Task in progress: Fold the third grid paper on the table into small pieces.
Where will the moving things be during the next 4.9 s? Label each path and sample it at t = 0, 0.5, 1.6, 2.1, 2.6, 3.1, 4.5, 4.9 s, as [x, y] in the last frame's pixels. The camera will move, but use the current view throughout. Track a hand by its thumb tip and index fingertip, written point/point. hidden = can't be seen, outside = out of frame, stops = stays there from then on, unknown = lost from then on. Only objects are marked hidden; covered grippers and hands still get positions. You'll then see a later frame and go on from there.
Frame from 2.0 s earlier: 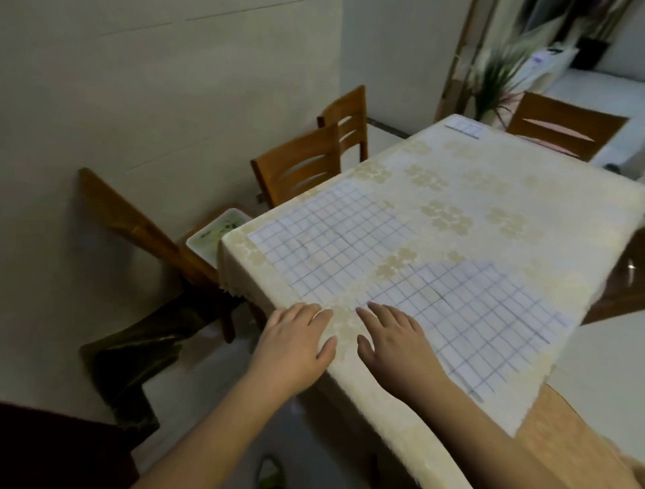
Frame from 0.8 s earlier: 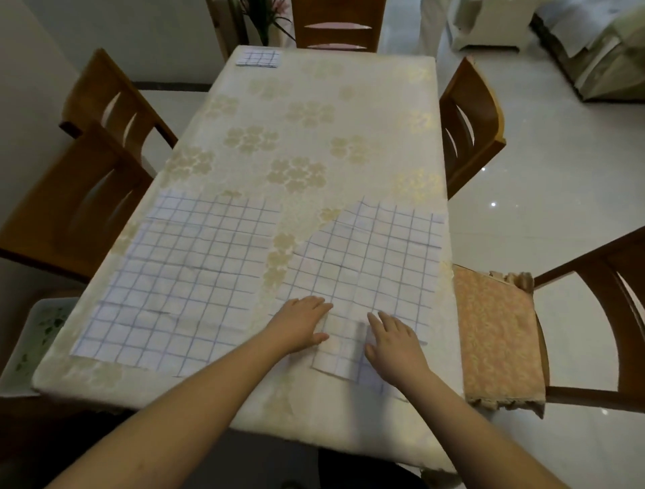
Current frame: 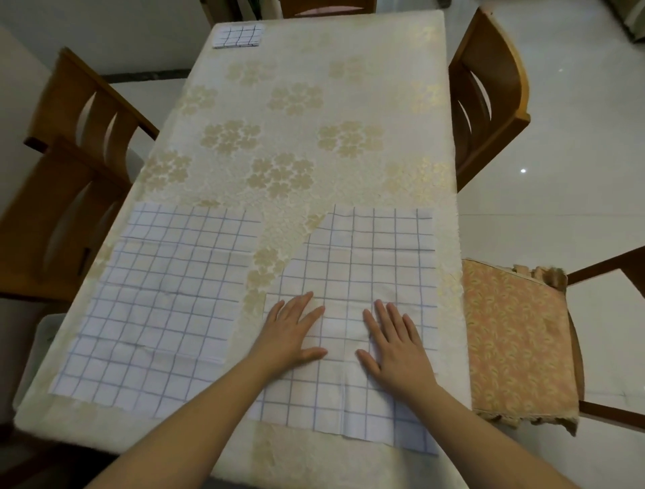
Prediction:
white grid paper: [349, 315] [346, 315] [365, 329] [361, 317] [346, 305] [343, 299] [310, 400] [315, 391]
left hand: [326, 349]/[321, 302] [302, 265]/[285, 258] [371, 277]/[354, 269] [330, 241]/[324, 242] [291, 217]/[281, 212] [298, 203]/[299, 198] [227, 428]/[240, 428] [229, 411]/[254, 403]
right hand: [361, 347]/[370, 310] [360, 349]/[367, 311] [362, 351]/[374, 329] [361, 348]/[366, 312] [362, 341]/[366, 316] [360, 337]/[364, 314] [409, 421]/[405, 418] [416, 427]/[429, 415]

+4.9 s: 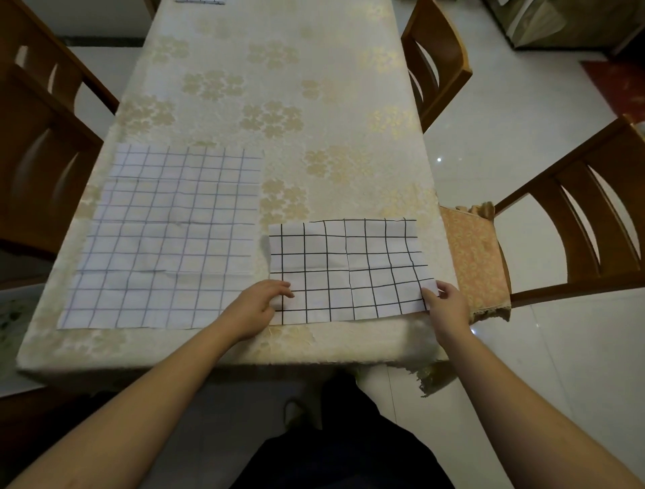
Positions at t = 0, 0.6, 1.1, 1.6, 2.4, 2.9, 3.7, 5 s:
white grid paper: [349, 270] [349, 268] [349, 271] [361, 261] [354, 250] [346, 253] [339, 259] [339, 279]
left hand: [270, 305]/[292, 295] [304, 236]/[306, 227] [326, 221]/[320, 218] [314, 217]/[312, 214] [284, 216]/[279, 216] [282, 229]/[276, 230] [263, 268]/[275, 248] [283, 283]/[288, 283]
right hand: [425, 287]/[431, 282] [418, 248]/[421, 234] [366, 226]/[364, 208] [379, 214]/[381, 214] [411, 194]/[403, 193] [385, 228]/[380, 211] [328, 310]/[332, 276] [390, 306]/[389, 300]

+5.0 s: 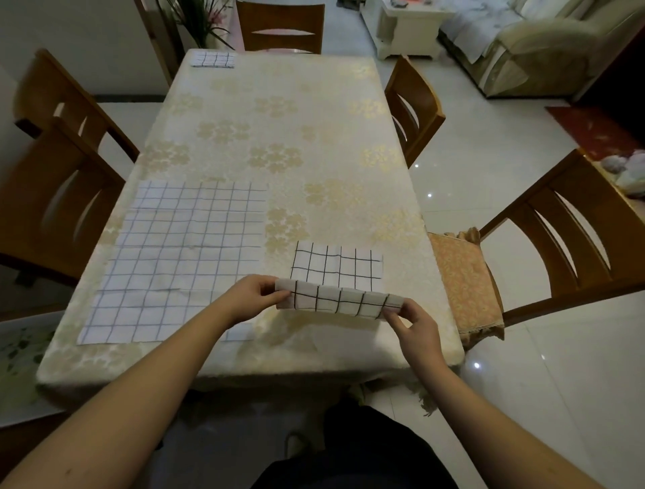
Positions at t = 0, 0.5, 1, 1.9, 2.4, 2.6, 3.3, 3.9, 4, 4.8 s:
white grid paper: [338, 287] [339, 273] [337, 277] [339, 280] [336, 278] [335, 279] [337, 277] [338, 276] [337, 276] [331, 206]
left hand: [288, 292]/[293, 292] [297, 240]/[295, 241] [296, 255]/[293, 256] [306, 260]/[296, 258] [299, 256]/[291, 253] [300, 256]/[293, 255] [298, 255]/[293, 253] [299, 254]/[294, 253] [301, 255]/[296, 259] [310, 191]/[317, 184]
right hand: [384, 310]/[383, 305] [384, 270]/[383, 271] [381, 269]/[381, 267] [379, 267]/[384, 258] [319, 281]/[322, 261] [322, 281]/[333, 258] [317, 286]/[319, 264] [361, 290]/[369, 267] [361, 289]/[368, 267] [351, 219]/[368, 183]

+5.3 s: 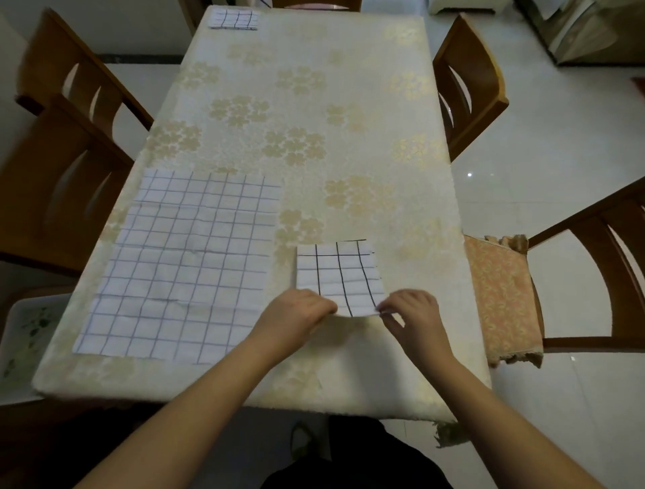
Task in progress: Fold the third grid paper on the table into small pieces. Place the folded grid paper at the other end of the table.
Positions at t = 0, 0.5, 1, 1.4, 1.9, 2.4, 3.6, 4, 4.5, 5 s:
white grid paper: [339, 279] [348, 316] [353, 316] [353, 312] [353, 316] [355, 313] [361, 298] [364, 313] [369, 372] [446, 432]
left hand: [320, 317]/[330, 312] [297, 352]/[301, 347] [304, 302]/[308, 299] [314, 293]/[311, 285] [317, 298]/[309, 295] [322, 295]/[316, 282] [323, 285]/[325, 278] [316, 306]/[321, 308] [312, 345]/[318, 339] [389, 389]/[391, 379]
right hand: [383, 312]/[379, 311] [385, 367]/[377, 359] [391, 321]/[393, 308] [390, 299]/[392, 283] [381, 299]/[382, 287] [382, 294]/[384, 292] [408, 283]/[387, 290] [401, 312]/[395, 309] [418, 378]/[412, 383] [517, 458]/[519, 439]

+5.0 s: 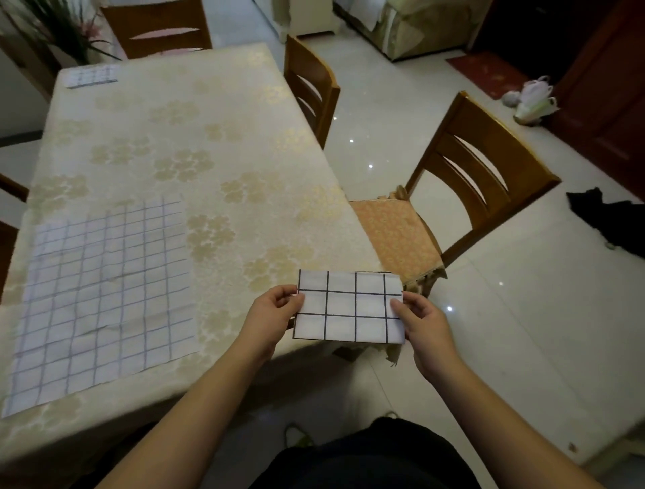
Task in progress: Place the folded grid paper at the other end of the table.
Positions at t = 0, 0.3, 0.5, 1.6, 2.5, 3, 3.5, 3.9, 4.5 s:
white grid paper: [349, 307] [430, 298] [504, 292] [607, 199] outside outside [619, 73] [603, 45] [523, 33]
left hand: [301, 296]/[302, 291] [383, 279]/[382, 270] [456, 278]/[455, 259] [564, 176]/[564, 166] outside [636, 97]/[623, 93] [592, 68]/[587, 61] [579, 45]/[575, 37] [506, 37]/[497, 32]
right hand: [392, 298]/[395, 289] [476, 300]/[475, 290] [549, 293]/[556, 285] outside outside outside outside/[643, 65] [622, 40]/[617, 35] [533, 24]/[530, 18]

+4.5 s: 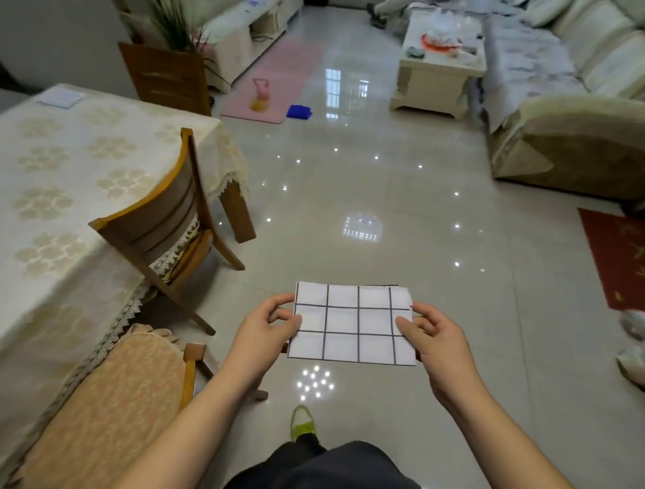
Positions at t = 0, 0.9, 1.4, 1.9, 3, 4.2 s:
white grid paper: [353, 324] [383, 166] [342, 123] [301, 91] [258, 48] [214, 10]
left hand: [301, 313]/[299, 292] [347, 166]/[344, 160] [311, 130]/[307, 126] [275, 98]/[271, 97] [239, 55]/[235, 52] [200, 16]/[194, 14]
right hand: [399, 320]/[401, 304] [411, 159]/[410, 153] [364, 111]/[362, 107] [320, 80]/[319, 74] [271, 38]/[269, 36] [223, 4]/outside

